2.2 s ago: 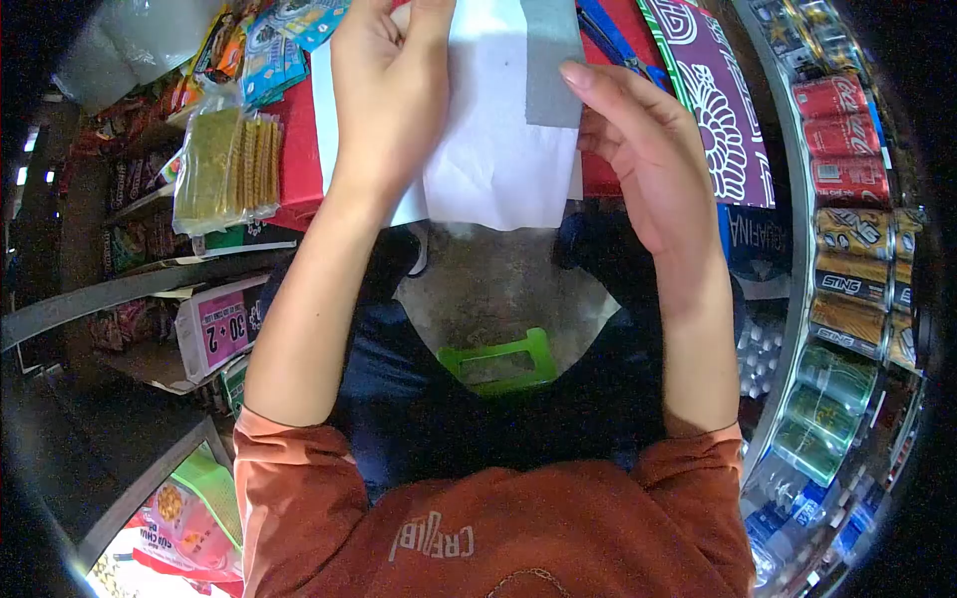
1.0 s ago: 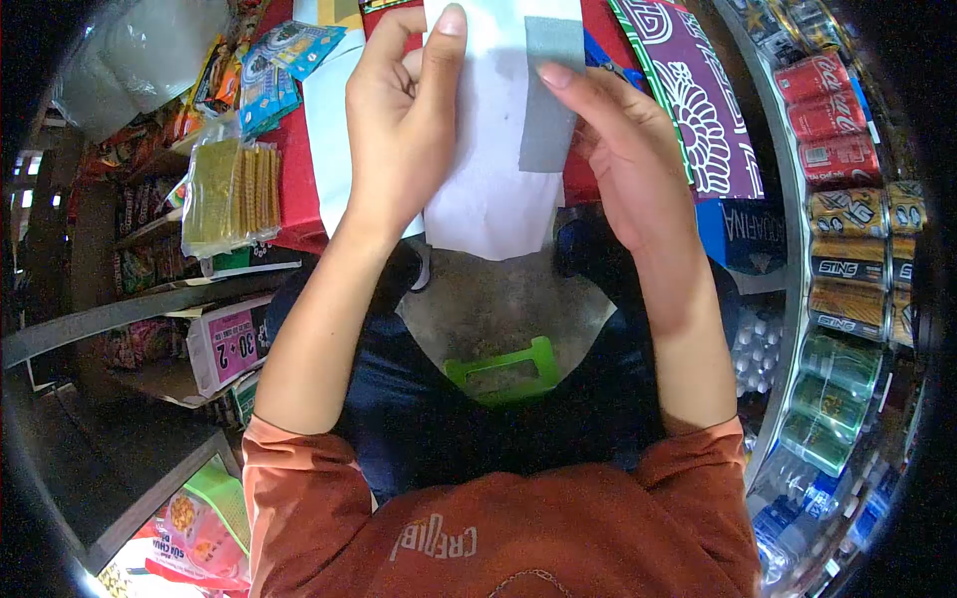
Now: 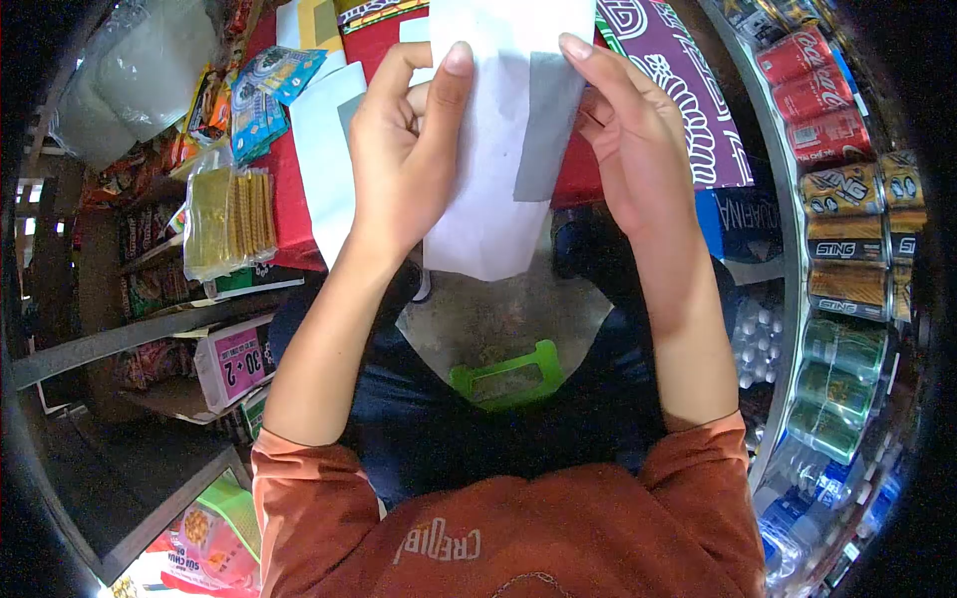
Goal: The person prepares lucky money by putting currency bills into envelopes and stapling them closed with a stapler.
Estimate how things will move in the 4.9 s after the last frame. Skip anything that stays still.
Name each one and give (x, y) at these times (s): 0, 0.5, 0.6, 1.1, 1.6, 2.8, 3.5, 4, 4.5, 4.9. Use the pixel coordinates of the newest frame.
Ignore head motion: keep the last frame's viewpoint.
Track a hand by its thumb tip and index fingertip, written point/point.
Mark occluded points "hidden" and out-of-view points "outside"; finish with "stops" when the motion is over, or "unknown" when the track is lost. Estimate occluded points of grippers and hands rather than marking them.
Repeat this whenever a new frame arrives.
white folded paper with silver patch: (501, 132) (520, 130) (517, 131) (528, 143) (541, 156) (426, 106) (367, 102) (371, 100) (452, 113) (395, 208)
left hand: (463, 59)/(466, 69) (475, 67)/(485, 75) (472, 68)/(483, 74) (486, 72)/(492, 79) (507, 90)/(499, 100) (347, 33)/(368, 50) (291, 41)/(313, 50) (305, 44)/(329, 51) (391, 54)/(396, 55) (293, 40)/(287, 26)
right hand: (581, 52)/(551, 48) (577, 52)/(541, 51) (572, 54)/(535, 52) (614, 40)/(580, 38) (636, 25)/(598, 29) (500, 141)/(495, 141) (484, 178)/(478, 174) (478, 181)/(482, 176) (510, 111)/(521, 132) (349, 36)/(360, 13)

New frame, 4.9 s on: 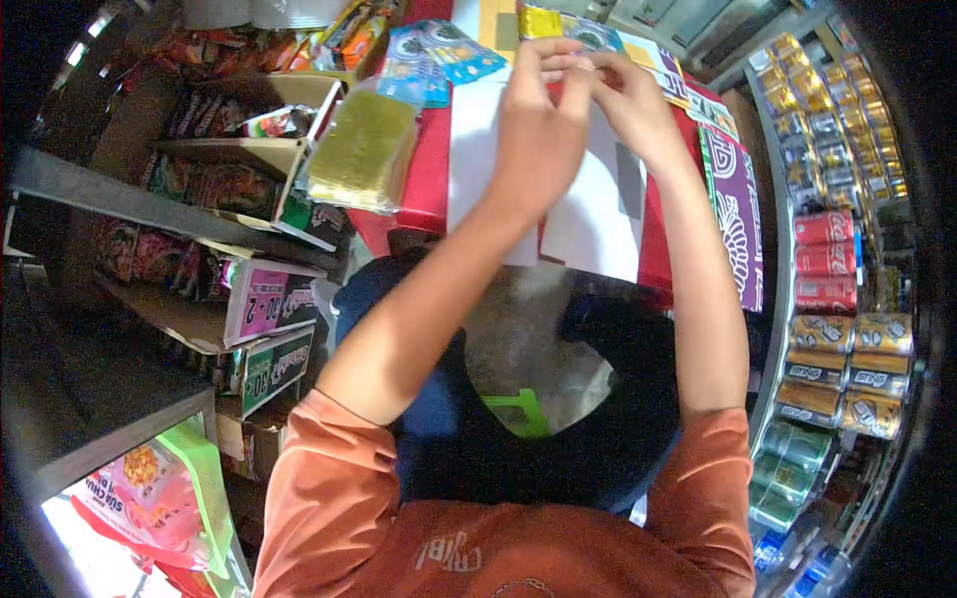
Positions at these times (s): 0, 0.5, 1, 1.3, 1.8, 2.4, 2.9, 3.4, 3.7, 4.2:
white paper with orange and gold patch: (498, 27) (498, 27) (498, 27) (498, 27) (498, 27) (496, 18) (536, 15) (501, 29) (505, 38) (564, 22)
blue snack sachet: (461, 52) (447, 54) (446, 51) (431, 32) (417, 54) stops
left hand: (589, 67)/(571, 45) (530, 43)/(517, 20) (532, 48)/(514, 24) (528, 41)/(508, 19) (517, 37)/(502, 18) (539, 58)/(535, 45) (538, 74)/(523, 58) (559, 88)/(539, 68) (558, 101)/(544, 83) (558, 80)/(525, 45)
right hand: (575, 77)/(579, 60) (450, 48)/(459, 53) (466, 44)/(460, 38) (461, 35)/(467, 43) (486, 59)/(490, 32) (494, 63)/(506, 35) (560, 21)/(556, 41) outside/(526, 26) (477, 27)/(511, 20) (574, 16)/(591, 23)

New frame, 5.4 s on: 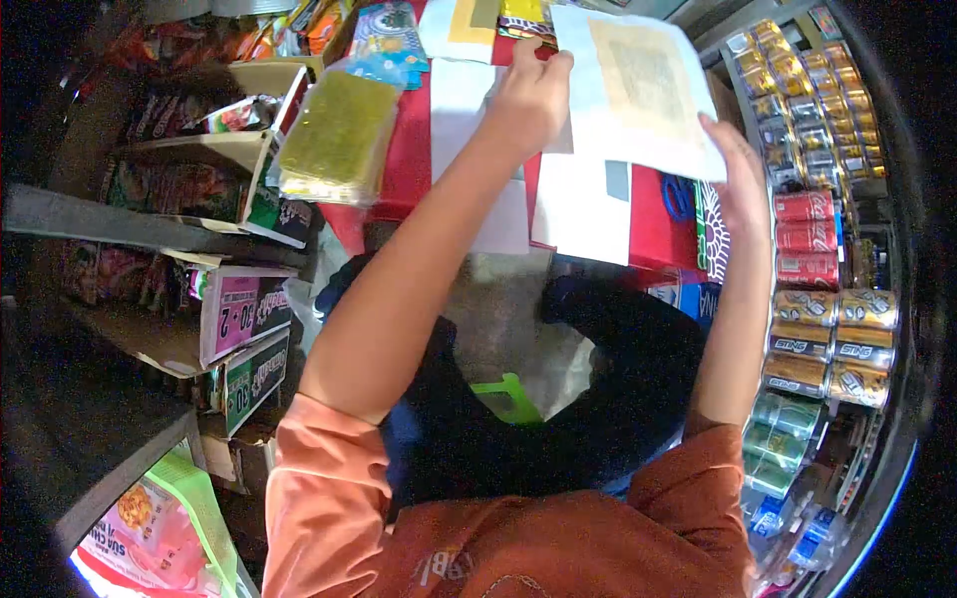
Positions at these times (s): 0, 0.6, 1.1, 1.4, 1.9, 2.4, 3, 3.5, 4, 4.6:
white paper with orange and gold patch: (636, 87) (638, 167) (633, 165) (624, 165) (634, 158) (669, 185) (682, 203) (663, 182) (666, 179) (659, 168)
left hand: (562, 81)/(561, 49) (594, 102)/(584, 92) (584, 98)/(580, 99) (595, 93)/(583, 99) (617, 77)/(602, 95) (674, 129)/(664, 122) (694, 149)/(684, 154) (678, 133)/(669, 128) (681, 135)/(654, 87) (665, 89)/(654, 86)
right hand: (708, 121)/(696, 119) (687, 188)/(683, 193) (658, 203)/(666, 170) (622, 235)/(641, 178) (645, 226)/(646, 176) (778, 143)/(758, 115) (772, 168)/(764, 161) (765, 152)/(752, 120) (705, 169)/(693, 160) (675, 187)/(671, 187)

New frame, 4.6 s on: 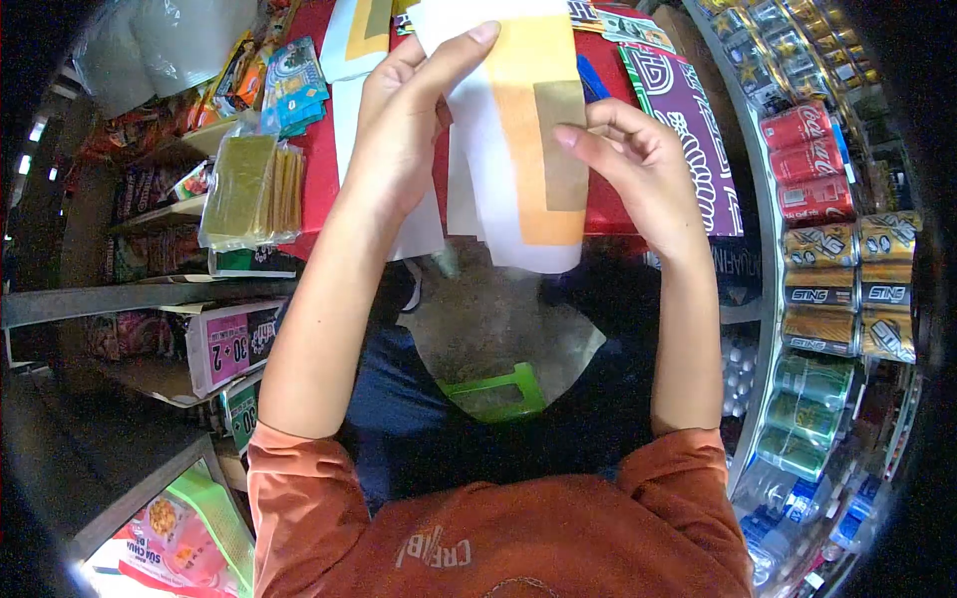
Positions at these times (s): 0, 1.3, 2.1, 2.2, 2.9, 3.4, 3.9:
white paper with orange and gold patch: (523, 120) (511, 103) (577, 147) (595, 149) stops
left hand: (484, 27)/(494, 29) (445, 26)/(448, 27) (578, 91)/(563, 78) (591, 99)/(574, 79) (567, 72)/(570, 41) (576, 69)/(573, 47) (559, 70)/(556, 55)
right hand: (562, 134)/(564, 136) (552, 161)/(544, 146) (625, 100)/(613, 62) (636, 96)/(624, 65) (662, 95)/(652, 64) (675, 88)/(664, 58) (711, 89)/(690, 65)

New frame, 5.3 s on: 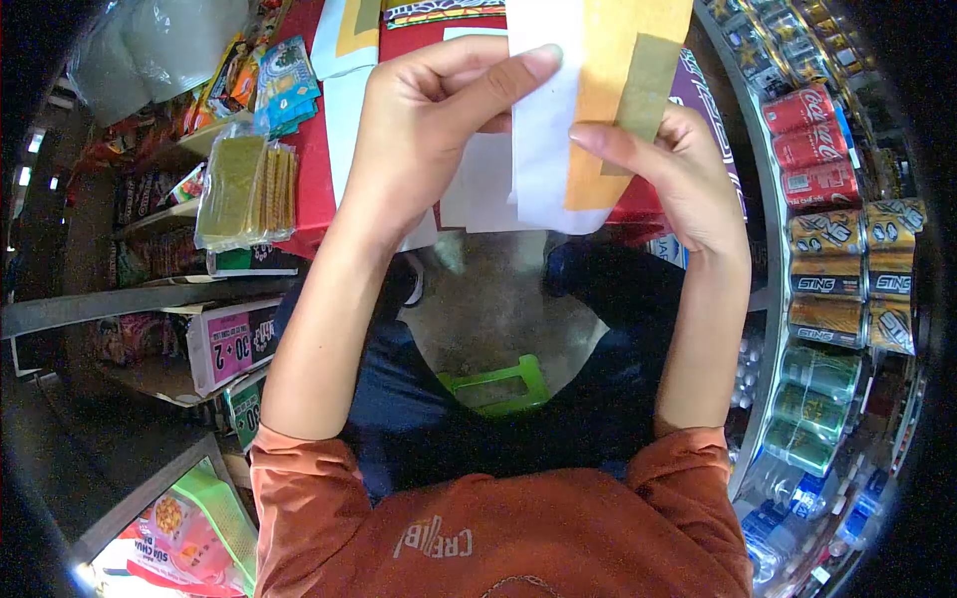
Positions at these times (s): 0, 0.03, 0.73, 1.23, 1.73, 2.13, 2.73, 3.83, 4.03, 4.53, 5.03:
white paper with orange and gold patch: (592, 90) (590, 89) (584, 87) (578, 71) (581, 59) (622, 48) (591, 230) (598, 209) (599, 205) (582, 266) (585, 261)
left hand: (549, 68)/(553, 73) (546, 66)/(550, 72) (532, 50)/(542, 56) (519, 41)/(527, 47) (515, 40)/(529, 54) outside (521, 220)/(525, 189) (443, 189)/(454, 166) (472, 203)/(492, 154) (516, 262)/(523, 238) (457, 240)/(462, 211)
right hand: (583, 140)/(571, 119) (579, 140)/(568, 118) (570, 139)/(567, 120) (612, 86)/(597, 74) (661, 63)/(642, 52) (696, 99)/(699, 79) (676, 237)/(685, 204) (714, 215)/(721, 193) (699, 226)/(704, 205) (653, 274)/(664, 245) (719, 284)/(730, 256)

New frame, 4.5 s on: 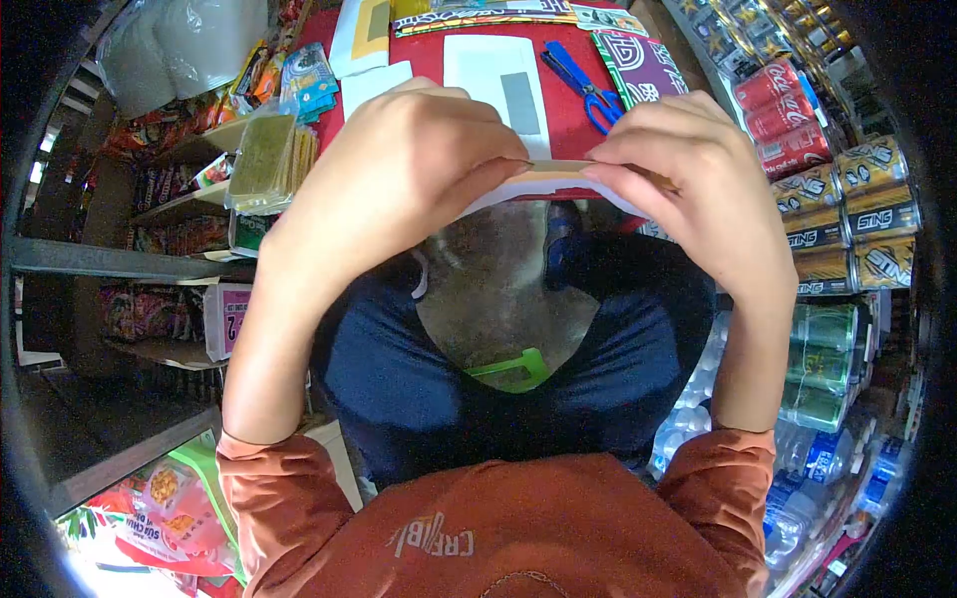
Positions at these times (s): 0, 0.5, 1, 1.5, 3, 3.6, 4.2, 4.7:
white folded paper with silver patch: (499, 93) (499, 93) (499, 93) (499, 93) (499, 93) (476, 70) (486, 44) outside
white paper with orange and gold patch: (553, 176) (554, 168) (539, 174) (539, 193) (489, 125) (489, 119) (494, 93) (486, 59)
left hand: (501, 174)/(505, 158) (455, 156)/(458, 140) (433, 160)/(425, 151) (443, 148)/(440, 147) (485, 155)/(477, 110) (489, 148)/(483, 101) (487, 106)/(453, 42) (466, 32)/(474, 29)
right hand: (612, 179)/(619, 158) (673, 186)/(679, 164) (702, 198)/(700, 184) (690, 229)/(688, 225) (559, 163)/(570, 182) (519, 95)/(536, 115) (519, 87)/(519, 81) (526, 80)/(530, 65)

